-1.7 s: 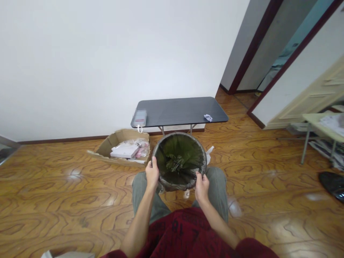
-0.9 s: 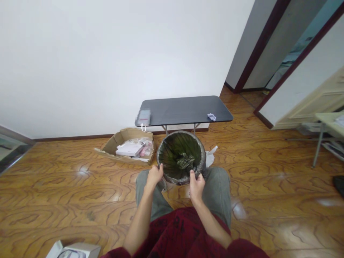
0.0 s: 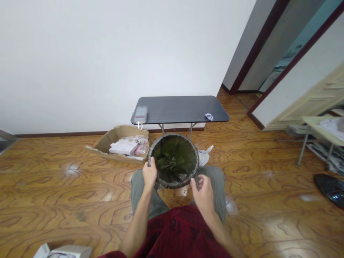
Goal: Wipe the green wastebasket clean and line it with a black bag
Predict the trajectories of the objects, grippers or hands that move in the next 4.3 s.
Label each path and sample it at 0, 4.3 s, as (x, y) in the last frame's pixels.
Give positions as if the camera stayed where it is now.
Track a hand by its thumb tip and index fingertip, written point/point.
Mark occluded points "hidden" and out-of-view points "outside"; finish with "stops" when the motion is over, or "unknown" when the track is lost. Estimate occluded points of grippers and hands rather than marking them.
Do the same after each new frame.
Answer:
green wastebasket: (174, 161) (188, 172)
black trash bag: (174, 161) (191, 173)
left hand: (153, 157)/(154, 165) (169, 168)/(166, 179)

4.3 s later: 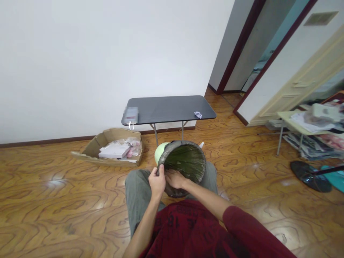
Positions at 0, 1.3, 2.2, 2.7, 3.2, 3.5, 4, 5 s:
green wastebasket: (180, 166) (173, 164) (168, 159) (170, 155) (174, 158) (176, 159) (177, 161) (174, 162)
black trash bag: (183, 168) (173, 164) (168, 159) (170, 155) (175, 157) (178, 159) (180, 162) (175, 162)
left hand: (162, 164)/(160, 176) (153, 147)/(153, 156) (159, 175)/(159, 180) (153, 163)/(155, 165) (157, 162)/(158, 163) (158, 163)/(158, 165) (161, 164)/(161, 167) (156, 163)/(156, 166)

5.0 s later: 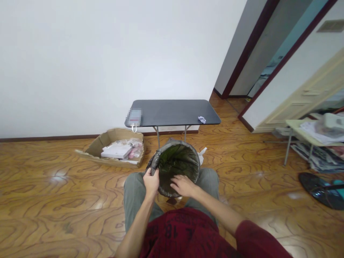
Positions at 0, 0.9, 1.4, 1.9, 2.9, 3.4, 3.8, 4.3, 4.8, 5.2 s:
green wastebasket: (175, 168) (172, 165) (172, 168) (173, 170) (170, 174) (172, 175) (172, 173) (173, 169) (172, 166) (170, 167)
black trash bag: (176, 168) (172, 165) (172, 168) (173, 170) (170, 174) (172, 175) (172, 173) (173, 169) (172, 166) (170, 167)
left hand: (157, 168)/(157, 171) (155, 169)/(155, 171) (156, 170)/(155, 170) (157, 169)/(156, 169) (162, 154)/(160, 146) (164, 148)/(160, 148) (161, 148)/(157, 149) (157, 156)/(150, 150) (152, 154)/(150, 158) (151, 156)/(149, 159)
right hand: (171, 184)/(170, 180) (187, 180)/(187, 188) (195, 171)/(199, 167) (193, 163)/(196, 162) (177, 151)/(181, 155) unknown

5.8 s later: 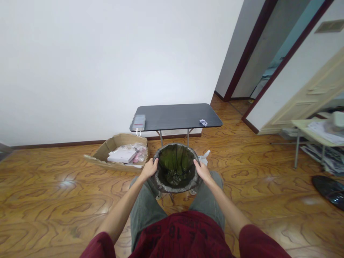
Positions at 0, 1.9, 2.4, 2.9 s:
green wastebasket: (176, 168) (176, 165) (180, 168) (191, 180)
black trash bag: (176, 168) (176, 165) (180, 168) (191, 180)
left hand: (157, 159)/(156, 162) (158, 159)/(159, 161) (162, 161)/(162, 162) (172, 170)/(172, 172)
right hand: (194, 159)/(193, 164) (196, 160)/(193, 162) (178, 165)/(177, 164) (182, 169)/(181, 166)

